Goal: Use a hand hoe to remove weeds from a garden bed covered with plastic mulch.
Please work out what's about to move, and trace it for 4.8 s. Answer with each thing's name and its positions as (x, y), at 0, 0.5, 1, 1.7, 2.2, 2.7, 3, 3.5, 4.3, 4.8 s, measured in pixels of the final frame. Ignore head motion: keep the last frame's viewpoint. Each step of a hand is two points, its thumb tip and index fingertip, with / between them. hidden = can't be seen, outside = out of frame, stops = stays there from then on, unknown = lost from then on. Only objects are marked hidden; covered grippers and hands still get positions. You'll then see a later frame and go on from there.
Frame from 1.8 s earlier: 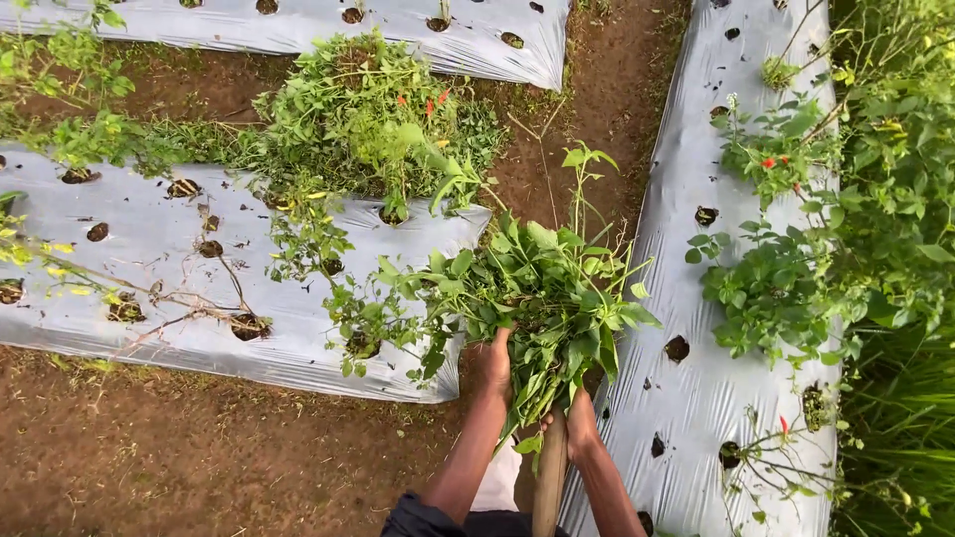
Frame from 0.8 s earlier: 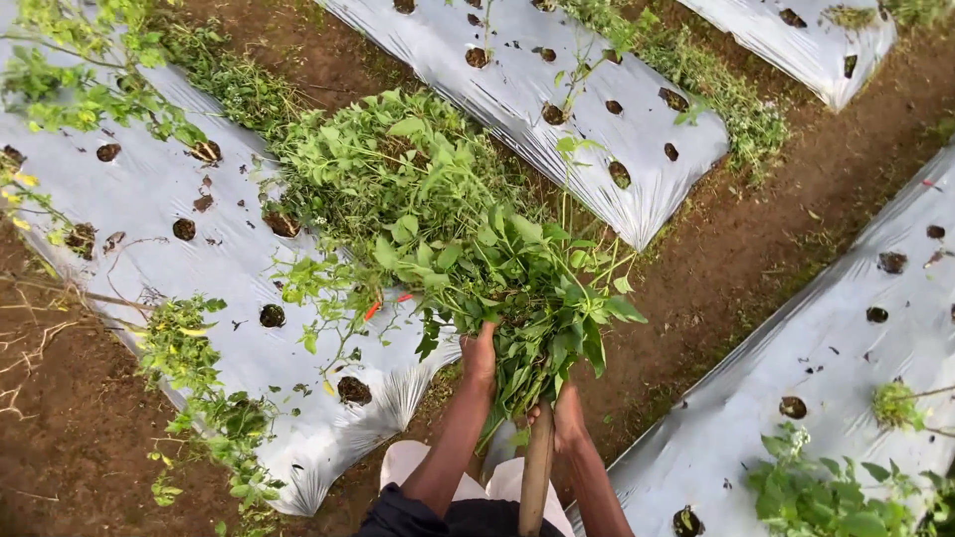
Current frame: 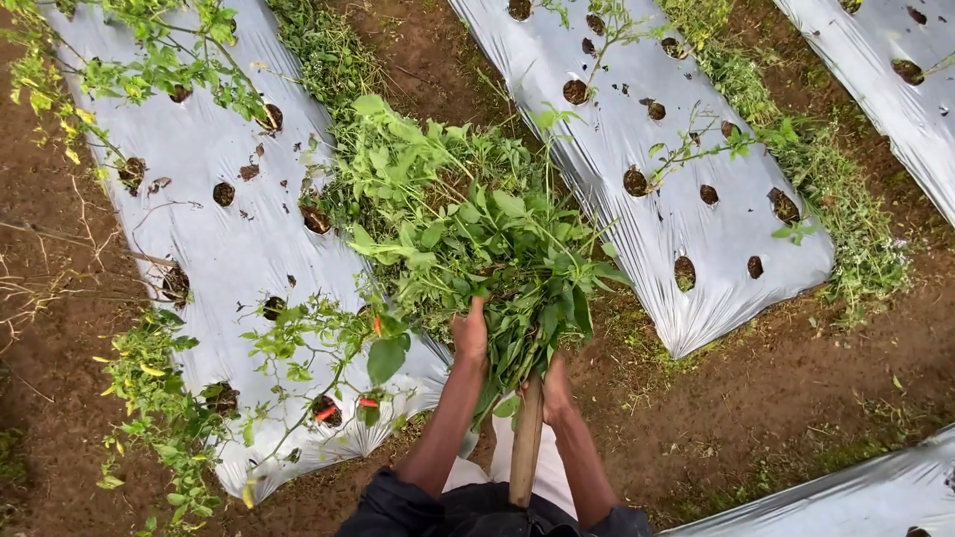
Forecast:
hand hoe with wooden handle: (527, 430) (565, 264) (527, 199) (546, 164) (555, 186) (575, 207) (579, 208) (597, 212) (484, 262) outside
bundle of pulled leafy weeds: (510, 268) (500, 183) (440, 199) (426, 196) stops
left hand: (488, 295)/(469, 312) (508, 159)/(493, 196) (481, 156)/(447, 163) (501, 182)/(486, 174) (523, 157)/(522, 167) (514, 151)/(512, 160) (510, 154)/(502, 171) (502, 135)/(488, 154) (408, 236)/(418, 241) outside
right hand: (559, 348)/(549, 362) (575, 188)/(575, 204) (515, 178)/(524, 182) (539, 153)/(540, 154) (549, 160)/(542, 168) (568, 181)/(561, 191) (571, 182)/(565, 191) (590, 189)/(588, 196) (466, 248)/(464, 259) outside

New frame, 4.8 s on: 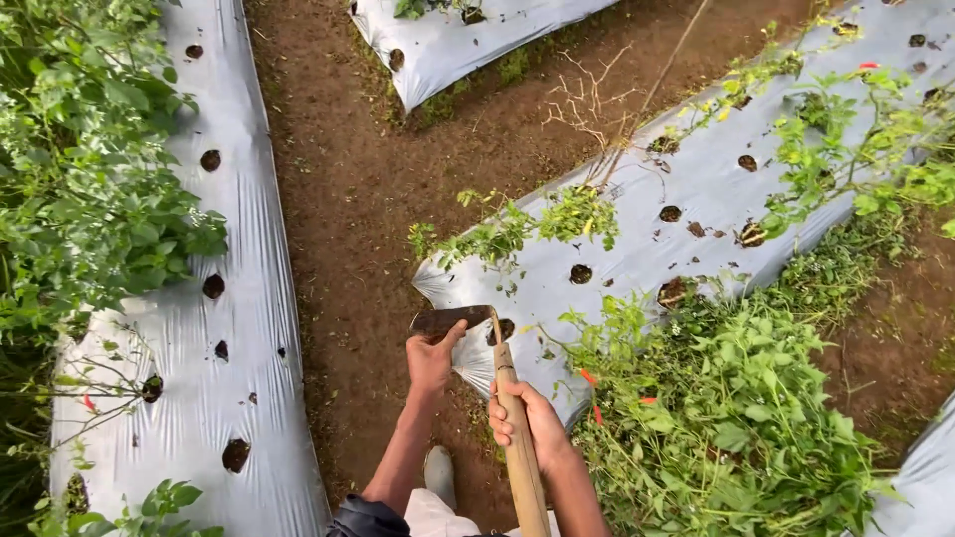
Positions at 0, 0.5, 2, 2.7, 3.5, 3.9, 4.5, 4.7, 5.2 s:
hand hoe with wooden handle: (507, 400) (348, 304) outside outside outside outside outside outside outside
left hand: (464, 323)/(460, 339) (293, 255)/(268, 290) outside outside outside outside outside outside outside
right hand: (505, 388)/(491, 390) (340, 291)/(333, 299) outside outside outside outside outside outside outside

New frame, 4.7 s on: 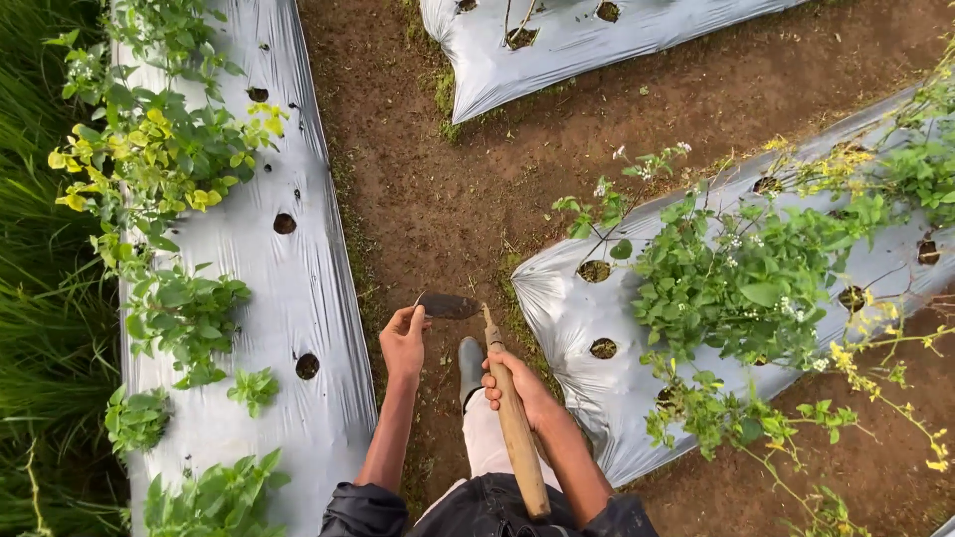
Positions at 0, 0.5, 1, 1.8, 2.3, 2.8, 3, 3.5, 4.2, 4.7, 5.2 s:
hand hoe with wooden handle: (503, 388) (443, 167) (388, 22) outside outside outside outside outside outside outside outside
left hand: (420, 308)/(425, 309) (368, 108)/(364, 112) outside outside outside outside outside outside outside outside outside
right hand: (488, 356)/(485, 365) (430, 142)/(430, 155) outside/(381, 12) outside outside outside outside outside outside outside outside

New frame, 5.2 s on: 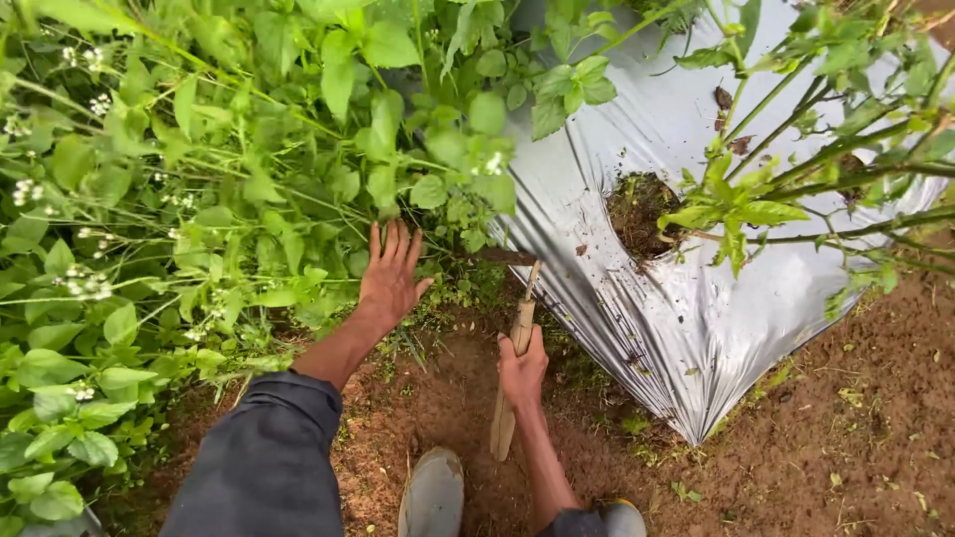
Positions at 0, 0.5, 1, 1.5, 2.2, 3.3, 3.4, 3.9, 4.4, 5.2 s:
hand hoe with wooden handle: (518, 343) (494, 353) (496, 315) (485, 352) (502, 335) (480, 326) (482, 325) (484, 320) (475, 317) (486, 308)
left hand: (434, 282)/(418, 235) (432, 312)/(398, 260) (426, 316)/(394, 255) (491, 294)/(512, 267) (443, 295)/(445, 285) (436, 277)/(441, 264) (445, 271)/(453, 256) (442, 268)/(437, 276) (452, 288)/(451, 291) (445, 284)/(433, 271)
right hand: (505, 338)/(512, 340) (480, 344)/(487, 350) (484, 311)/(488, 317) (477, 324)/(480, 326) (488, 332)/(494, 337) (467, 330)/(476, 329) (470, 332)/(475, 333) (470, 322)/(476, 328) (462, 315)/(463, 323) (468, 315)/(472, 322)

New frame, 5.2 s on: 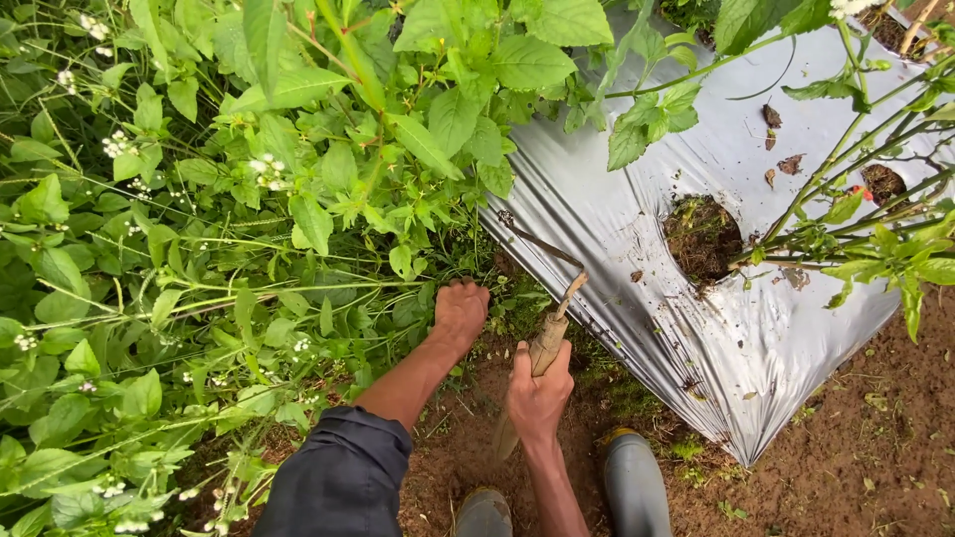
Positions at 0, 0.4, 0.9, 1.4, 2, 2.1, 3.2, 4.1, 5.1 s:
hand hoe with wooden handle: (545, 340) (525, 363) (523, 365) (521, 374) (514, 365) (514, 365) (543, 338) (523, 348) (504, 368)
left hand: (481, 310)/(471, 298) (467, 294)/(467, 295) (465, 290)/(470, 303) (461, 308)/(467, 300) (478, 314)/(472, 302) (482, 314)/(475, 290) (466, 326)/(461, 299) (464, 330)/(456, 301) (462, 337)/(447, 316)
right hand: (525, 348)/(530, 356) (510, 368)/(518, 366) (511, 369)/(517, 364) (506, 369)/(516, 369) (503, 367)/(509, 367) (500, 372)/(508, 370) (509, 357)/(510, 362) (502, 373)/(508, 372) (485, 387)/(491, 385)

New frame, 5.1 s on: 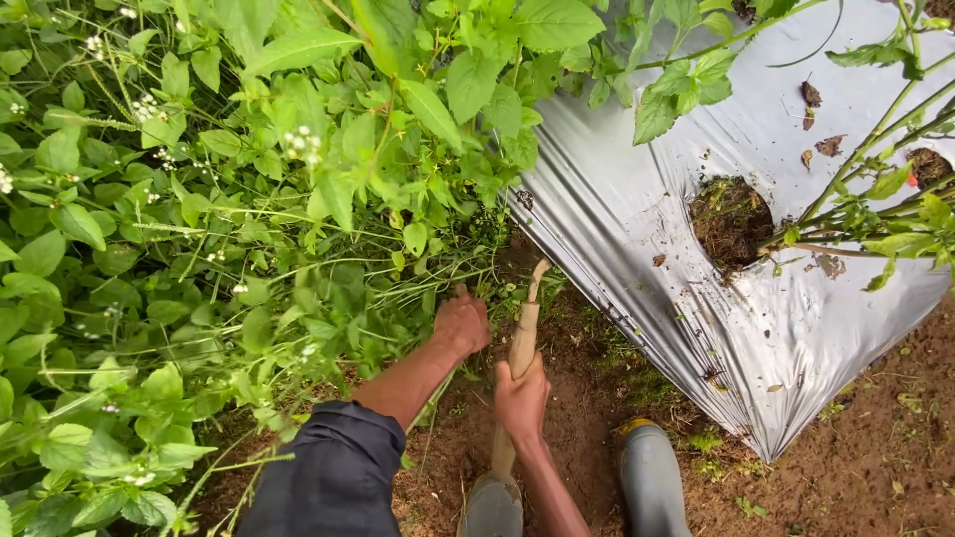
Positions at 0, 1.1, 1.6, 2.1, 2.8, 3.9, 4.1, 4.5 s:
hand hoe with wooden handle: (521, 351) (530, 351) (517, 350) (525, 346) (537, 329) (551, 325) (518, 348) (555, 334)
left hand: (480, 319)/(465, 297) (491, 294)/(477, 261) (477, 308)/(477, 282) (480, 307)/(475, 284) (482, 307)/(473, 288) (477, 318)/(482, 316) (477, 300)/(482, 323) (479, 314)/(480, 317)
right hand: (501, 369)/(507, 367) (514, 360)/(515, 363) (503, 364)/(507, 365) (511, 363)/(516, 367) (517, 356)/(520, 351) (522, 353)/(527, 346) (510, 362)/(514, 361) (527, 358)/(531, 355)

